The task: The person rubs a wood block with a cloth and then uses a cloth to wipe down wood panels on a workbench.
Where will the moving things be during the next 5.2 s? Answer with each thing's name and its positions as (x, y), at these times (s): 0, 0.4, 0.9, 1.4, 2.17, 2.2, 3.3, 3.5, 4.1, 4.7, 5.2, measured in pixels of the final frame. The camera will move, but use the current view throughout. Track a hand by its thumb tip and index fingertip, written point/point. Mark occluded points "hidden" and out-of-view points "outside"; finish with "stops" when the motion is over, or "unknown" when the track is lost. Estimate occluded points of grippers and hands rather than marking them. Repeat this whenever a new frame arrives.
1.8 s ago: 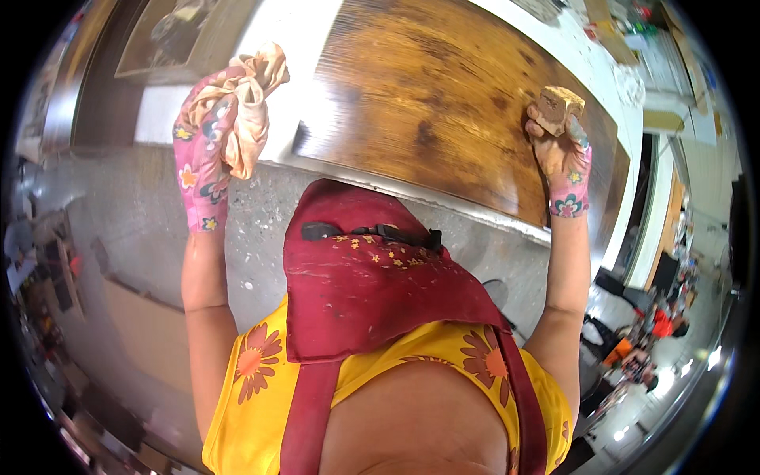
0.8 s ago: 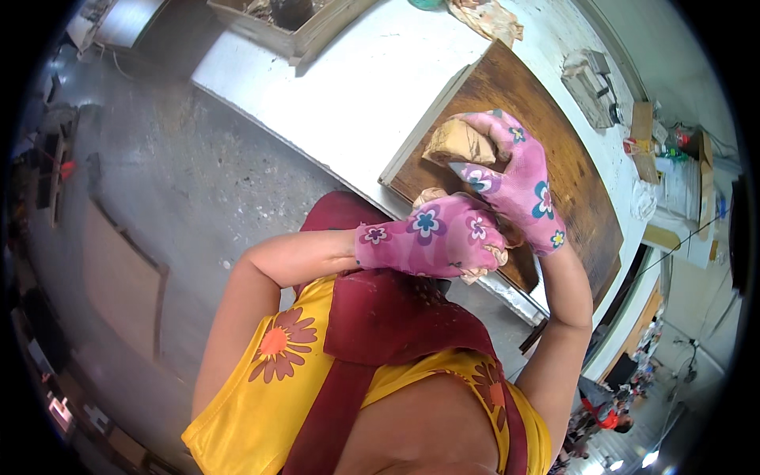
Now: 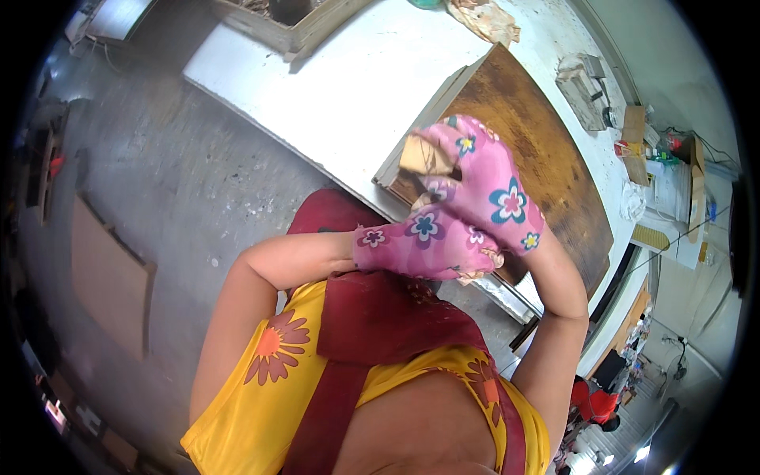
crumpled stained beige cloth: (477, 264) (480, 227) (448, 144) (504, 64) (434, 183) (432, 182) (388, 176) (467, 156) (442, 156) (465, 167) (461, 166)
small tan sanding block: (425, 156) (516, 37) (550, 73) (553, 69) (552, 71) (554, 72) (569, 78) (562, 78) (560, 80) (523, 52) (589, 165)
glossy brown wood panel: (528, 178) (528, 178) (532, 187) (523, 194) (534, 185) (535, 185) (531, 196) stops
left hand: (479, 263)/(494, 261) (466, 270)/(485, 270) (442, 164)/(468, 145) (500, 51)/(506, 38) (398, 189)/(424, 175) (413, 203)/(439, 193) (361, 214)/(396, 188) (466, 154)/(506, 144) (415, 173)/(450, 128) (439, 174)/(484, 171) (444, 171)/(469, 161)
right hand: (428, 177)/(421, 136) (511, 42)/(522, 25) (547, 78)/(562, 69) (550, 67)/(564, 65) (551, 70)/(563, 66) (552, 69)/(563, 66) (566, 80)/(578, 75) (558, 77)/(575, 71) (558, 77)/(572, 77) (515, 55)/(533, 49) (585, 167)/(593, 165)

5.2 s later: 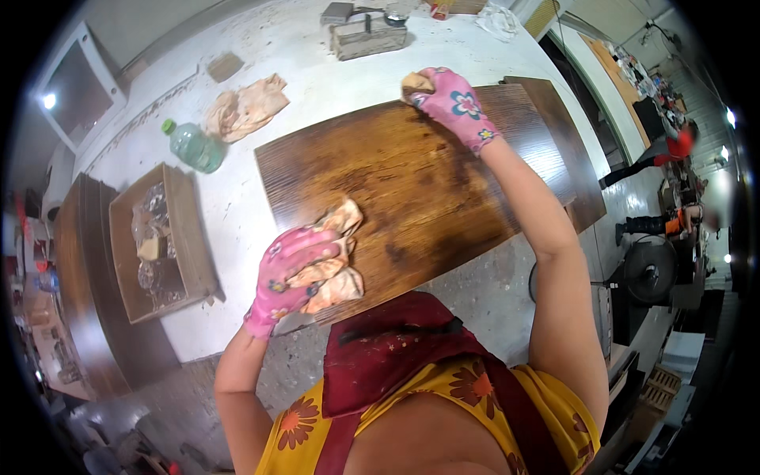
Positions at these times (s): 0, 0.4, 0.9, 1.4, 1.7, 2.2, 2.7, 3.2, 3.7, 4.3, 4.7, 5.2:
crumpled stained beige cloth: (332, 264) (316, 267) (284, 152) (503, 94) (507, 93) (249, 156) (278, 167) (507, 105) (514, 177) (514, 161) (496, 160) (485, 141)
small tan sanding block: (417, 87) (525, 78) (546, 122) (544, 111) (543, 113) (544, 114) (545, 112) (555, 109) (542, 92) (544, 125) (582, 215) (569, 212)
glossy brown wood panel: (410, 190) (410, 190) (432, 177) (457, 172) (431, 180) (418, 183) (422, 176) (454, 171) (447, 159) (447, 159) (447, 159) (434, 164)
left hand: (325, 286)/(335, 249) (308, 278)/(304, 262) (281, 138)/(283, 122) (510, 83)/(510, 81) (497, 75)/(500, 77) (248, 142)/(249, 131) (274, 157)/(276, 136) (507, 94)/(515, 86) (515, 179)/(524, 172) (521, 160)/(519, 146) (501, 152)/(502, 137) (484, 130)/(493, 111)
right hand: (415, 95)/(420, 80) (529, 83)/(531, 77) (550, 124)/(546, 116) (544, 109)/(548, 103) (541, 117)/(551, 104) (541, 113)/(550, 103) (547, 114)/(554, 106) (553, 108)/(560, 103) (549, 104)/(545, 87) (545, 131)/(546, 118) (579, 221)/(586, 205) (560, 218)/(576, 204)

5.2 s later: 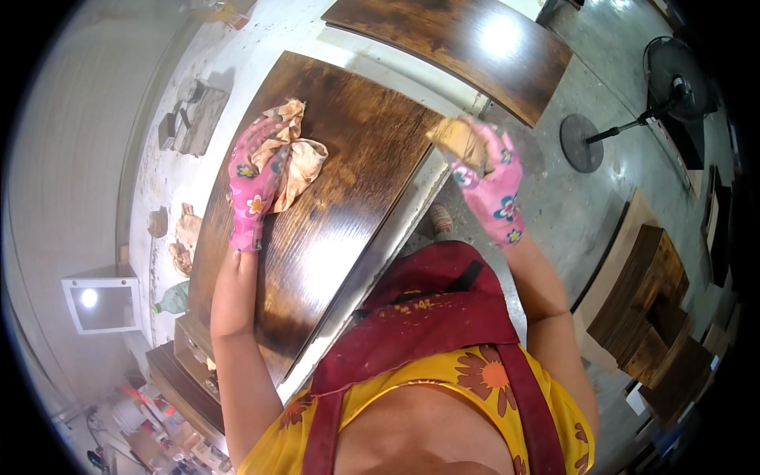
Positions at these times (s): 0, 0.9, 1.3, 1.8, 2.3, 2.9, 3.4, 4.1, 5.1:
crumpled stained beige cloth: (292, 159) (279, 195) (244, 275) (244, 274) (247, 268) (325, 131) (427, 165) (321, 343) (328, 335)
small tan sanding block: (458, 141) (397, 240) (391, 246) (312, 356) (298, 384) (499, 280) (534, 250) (377, 84) (376, 100)
glossy brown wood panel: (297, 196) (301, 208) (303, 223) (308, 230) (310, 212) (295, 195) (295, 195) (294, 208) (287, 215)
left hand: (280, 151)/(273, 124) (269, 193)/(258, 162) (237, 273)/(223, 249) (234, 268)/(227, 254) (232, 265)/(227, 253) (314, 124)/(303, 94) (430, 156)/(461, 142) (334, 351)/(362, 330) (329, 349)/(348, 298)
right hand: (447, 162)/(465, 119) (393, 263)/(398, 222) (380, 258)/(394, 225) (317, 369)/(309, 344) (316, 393)/(291, 379) (498, 285)/(510, 266) (534, 254)/(542, 237) (371, 81)/(365, 69) (364, 91)/(359, 80)

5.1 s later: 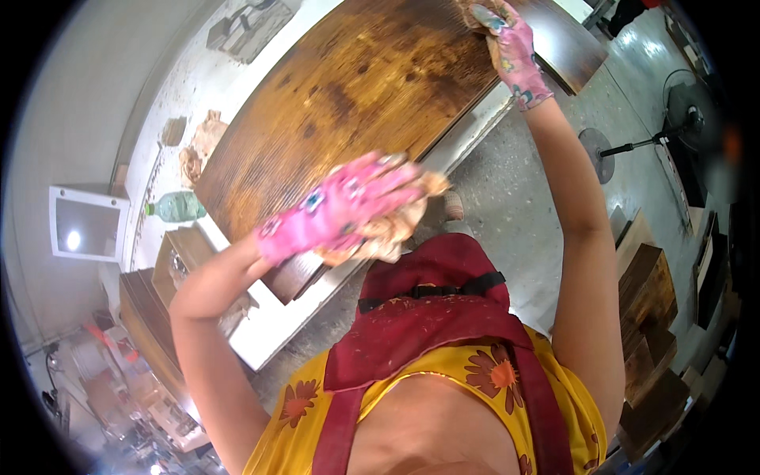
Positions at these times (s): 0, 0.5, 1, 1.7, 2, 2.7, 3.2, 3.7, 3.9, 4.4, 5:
crumpled stained beige cloth: (386, 226) (499, 86) (516, 70) outside (488, 33) (413, 174) (301, 360) (288, 247) (292, 154) (471, 66) (259, 234)
small tan sanding block: (479, 13) (590, 77) (389, 115) (389, 108) (388, 103) (566, 80) outside outside outside outside outside
glossy brown wood panel: (338, 119) (360, 95) (360, 95) (360, 95) (360, 95) (360, 95) (360, 95) (360, 95) (360, 95) (360, 95) (346, 121)
left hand: (386, 242)/(416, 185) (509, 73)/(540, 51) (528, 59)/(547, 44) outside (496, 8)/(508, 11) (428, 172)/(462, 171) (310, 359)/(333, 338) (287, 232)/(270, 190) (284, 134)/(275, 102) (484, 37)/(495, 18) (217, 226)/(215, 207)
right hand: (473, 2)/outside (597, 85)/(585, 62) (395, 127)/(377, 98) (396, 123)/(378, 89) (394, 123)/(374, 88) (587, 94)/(535, 53) outside outside outside outside outside

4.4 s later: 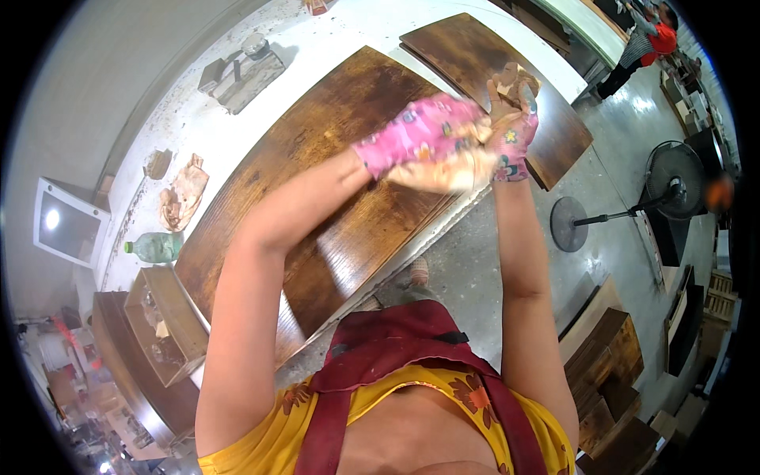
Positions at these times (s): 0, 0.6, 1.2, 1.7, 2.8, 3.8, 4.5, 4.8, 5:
crumpled stained beige cloth: (444, 166) (227, 306) (142, 279) (185, 455) (344, 229) (405, 131) (297, 199) (373, 81) (469, 151)
small tan sanding block: (514, 87) (453, 81) (438, 51) (516, 47) (476, 116) (499, 116) (507, 117) (514, 116) (526, 121)
glossy brown wood panel: (332, 190) (324, 201) (302, 190) (317, 278) (347, 227) (345, 227) (349, 215) (351, 215) (347, 210)
left hand: (463, 136)/(479, 114) (190, 294)/(189, 272) (112, 286)/(114, 273) outside/(154, 433) (343, 171)/(339, 146) (389, 98)/(390, 71) (283, 201)/(289, 182) (389, 107)/(392, 80) (469, 177)/(492, 160)
right hand: (525, 87)/(522, 76) (462, 90)/(458, 69) (444, 43)/(440, 41) (532, 60)/(514, 33) (472, 115)/(481, 98) (499, 117)/(510, 103) (510, 118)/(514, 104) (515, 115)/(519, 103) (534, 123)/(532, 107)

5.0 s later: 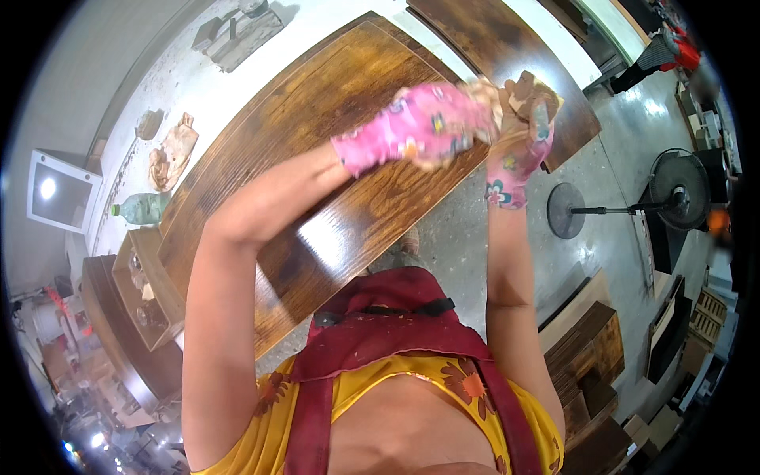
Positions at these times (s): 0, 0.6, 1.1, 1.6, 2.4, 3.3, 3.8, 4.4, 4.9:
crumpled stained beige cloth: (465, 121) (245, 278) (465, 156) (224, 261) (311, 306) (290, 304) (294, 301) (296, 301) (325, 279)
small tan sanding block: (532, 97) (528, 99) (525, 116) (516, 93) (203, 324) (152, 201) (156, 197) (170, 181) (214, 125)
glossy brown wood panel: (332, 172) (326, 183) (312, 181) (316, 170) (200, 298) (184, 292) (185, 283) (205, 255) (223, 235)
left hand: (462, 148)/(490, 133) (235, 264)/(245, 243) (453, 135)/(459, 113) (210, 256)/(197, 237) (299, 300)/(294, 279) (291, 306)/(291, 291) (298, 306)/(294, 288) (297, 316)/(309, 294) (334, 268)/(359, 229)
right hand: (540, 101)/(540, 85) (539, 100)/(535, 82) (530, 113)/(524, 92) (524, 91)/(519, 74) (215, 330)/(188, 316) (158, 212)/(146, 192) (156, 205)/(150, 179) (170, 185)/(172, 165) (215, 131)/(219, 120)

